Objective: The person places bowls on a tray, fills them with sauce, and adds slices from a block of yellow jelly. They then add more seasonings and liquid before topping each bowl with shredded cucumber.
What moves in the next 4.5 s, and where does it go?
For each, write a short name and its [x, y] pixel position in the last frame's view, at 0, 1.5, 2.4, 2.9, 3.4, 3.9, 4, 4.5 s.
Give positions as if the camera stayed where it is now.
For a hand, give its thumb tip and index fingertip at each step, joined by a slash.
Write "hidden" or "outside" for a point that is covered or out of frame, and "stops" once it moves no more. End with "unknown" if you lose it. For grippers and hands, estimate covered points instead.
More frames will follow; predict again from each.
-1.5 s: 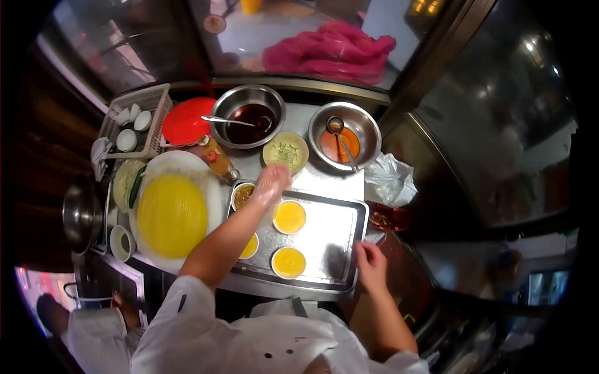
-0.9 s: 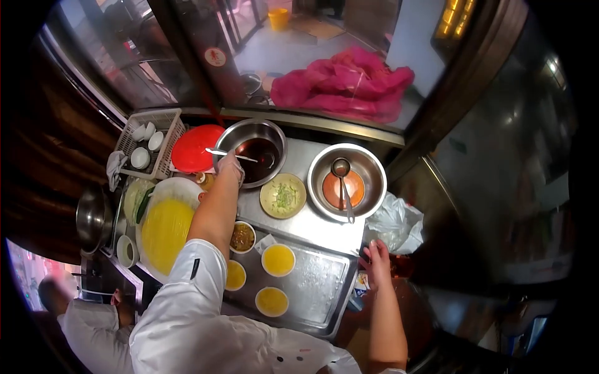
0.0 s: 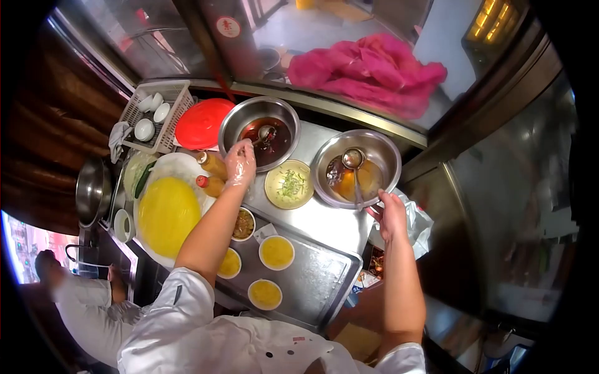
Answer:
steel mixing bowl with oily sauce: [356, 168] [346, 158] [348, 158] [345, 157] [346, 157] [353, 170] [357, 177] [328, 265]
thin-handled steel ladle: [258, 140] [262, 140] [298, 144] [263, 149] [293, 142] [252, 159] stops
left hand: [247, 144]/[249, 142] [258, 161]/[258, 153] [289, 158]/[293, 149] [249, 150]/[252, 149] [278, 156]/[281, 148] [256, 187]/[260, 185] [280, 209]/[285, 206] [285, 276]/[291, 271]
right hand: [380, 190]/[382, 196] [370, 181]/[366, 182] [369, 182]/[366, 183] [368, 181]/[365, 183] [369, 182]/[366, 183] [375, 199]/[371, 198] [377, 209]/[374, 208] [335, 319]/[333, 321]

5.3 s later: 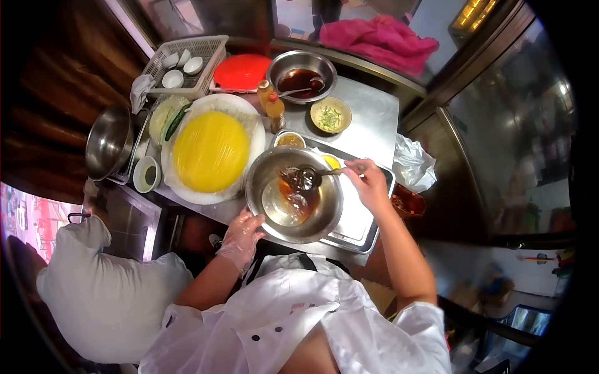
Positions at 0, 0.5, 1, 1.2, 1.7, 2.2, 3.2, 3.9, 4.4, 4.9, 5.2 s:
steel mixing bowl with oily sauce: [293, 194] [283, 190] [282, 184] [276, 182] [267, 184] [278, 193] [221, 191] [245, 205] [278, 208] [277, 204] [260, 204]
steel ladle with wide handle: [329, 172] [314, 189] [336, 191] [347, 186] [343, 176] [310, 203] [303, 193] [279, 194] [316, 222] [330, 222] [341, 210]
left hand: [261, 215]/[262, 206] [250, 211]/[251, 202] [257, 205]/[248, 191] [251, 204]/[245, 191] [243, 208]/[232, 193] [251, 220]/[241, 202] [199, 222]/[184, 206] [217, 239]/[222, 236] [259, 246]/[250, 229] [262, 244]/[259, 256] [249, 244]/[246, 255]
right hand: [343, 173]/[345, 171] [330, 200]/[328, 194] [362, 199]/[358, 198] [369, 193]/[366, 192] [352, 200]/[348, 190] [324, 224]/[318, 216] [311, 196]/[309, 195] [300, 242]/[284, 234] [334, 243]/[330, 238] [360, 236]/[355, 234] [357, 230]/[356, 224]

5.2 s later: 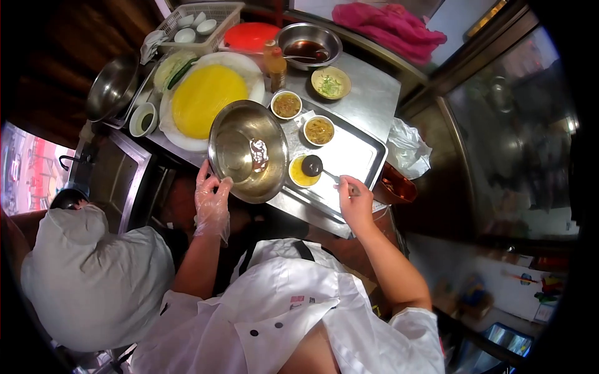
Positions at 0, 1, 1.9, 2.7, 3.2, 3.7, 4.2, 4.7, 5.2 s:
steel mixing bowl with oily sauce: [248, 151] [335, 110] [384, 95] stops
steel ladle with wide handle: [329, 175] [353, 135] [382, 103] stops
red-capped sauce bottle: [277, 67] [277, 67] [277, 67] [277, 67] [277, 69] [285, 43] [325, 113] [313, 119] [301, 166]
left hand: [229, 179]/[224, 191] [309, 120]/[305, 115] [313, 136]/[308, 141] [281, 108]/[281, 104] [288, 79]/[273, 69] [275, 63]/[272, 52] [312, 106]/[309, 99] [300, 113]/[296, 109] [289, 155]/[282, 152]
right hand: [343, 184]/[342, 178] [372, 143]/[373, 138] [348, 231]/[348, 230] [344, 214]/[344, 214] [339, 185]/[339, 187] [345, 200]/[343, 199] [347, 264]/[345, 263] [348, 286]/[345, 287] [356, 274]/[354, 276]

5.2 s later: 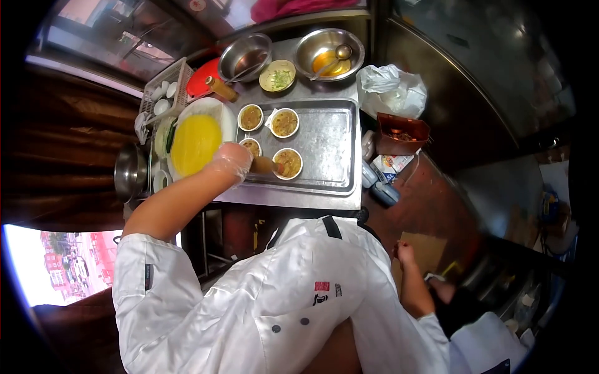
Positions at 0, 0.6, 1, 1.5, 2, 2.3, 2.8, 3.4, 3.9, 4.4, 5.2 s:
red-capped sauce bottle: [257, 165] [216, 156] [207, 163] [207, 100] [223, 98] stops
beige bowl of shredded cucumber: [277, 77] [277, 77] [277, 77] [277, 77] [277, 77] [278, 76] [263, 99] [324, 148] [329, 148] stops
green cucumber: [171, 136] [171, 136] [171, 136] [171, 136] [171, 136] [171, 136] [171, 136] [171, 136] [171, 136] [168, 133] [236, 192]
left hand: [242, 161]/[238, 162] [204, 160]/[203, 158] [197, 177]/[195, 167] [218, 103]/[213, 98] [221, 109]/[213, 100] [223, 132]/[221, 123] [218, 134]/[224, 131] [233, 199]/[235, 196] [177, 175]/[178, 174] [163, 142]/[161, 142] [198, 88]/[202, 91]
right hand: [398, 240]/[397, 243] [389, 242]/[388, 245] [355, 240]/[356, 243] [350, 219]/[352, 221] [291, 94]/[302, 97] [287, 82]/[289, 83] [276, 104]/[277, 109] [334, 167]/[330, 166] [332, 184]/[332, 188] [230, 197]/[234, 197] [226, 182]/[230, 186]

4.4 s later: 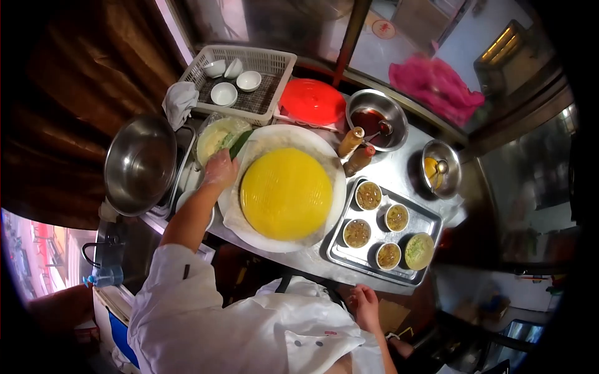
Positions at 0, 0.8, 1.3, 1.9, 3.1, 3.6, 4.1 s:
green cucumber: [238, 146] [388, 293] [377, 285] [379, 303] [371, 294] [414, 317] [437, 299]
red plastic lid: [312, 101] [313, 101] [275, 76] [253, 83] stops
pink mandoline grater: hidden hidden [314, 106] [316, 111] [327, 236] [425, 289] [457, 281]
left hand: [236, 162]/[226, 156] [303, 110]/[301, 115] [266, 108]/[268, 110] [294, 113]/[292, 101] [284, 219]/[337, 224] [414, 272]/[420, 279] [445, 269]/[449, 271]
right hand: [358, 288]/[357, 286] [384, 283]/[383, 287] [373, 277]/[369, 282] [374, 294]/[371, 298] [368, 289]/[365, 293] [415, 330]/[417, 322] [443, 313]/[446, 303]

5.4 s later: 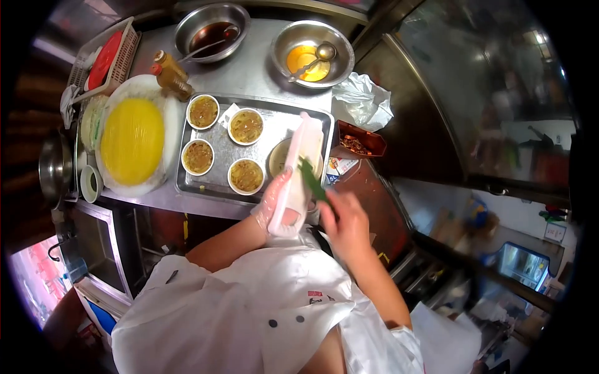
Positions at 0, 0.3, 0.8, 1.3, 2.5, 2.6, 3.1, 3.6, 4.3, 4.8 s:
green cucumber: [315, 185] [308, 188] [313, 185] [307, 188] [321, 181] [299, 210] [300, 205] [305, 189] [314, 174] [305, 179]
pink mandoline grater: [298, 174] [294, 175] [298, 186] [296, 188] [301, 187] [293, 180] [294, 178] [297, 177] [302, 181] [296, 177]
left hand: [287, 169]/[310, 170] [285, 171]/[310, 175] [292, 179]/[309, 183] [290, 177]/[310, 183] [293, 179]/[310, 187] [290, 174]/[308, 181] [289, 173]/[309, 178] [292, 173]/[312, 178] [296, 177]/[312, 188] [293, 173]/[311, 179]
right hand: [322, 207]/[328, 194] [318, 209]/[322, 199] [322, 201]/[327, 194] [313, 213]/[318, 206] [317, 194]/[324, 190] [307, 207]/[314, 204] [306, 204]/[313, 202] [313, 192]/[317, 191] [321, 176]/[324, 178] [312, 182]/[317, 188]

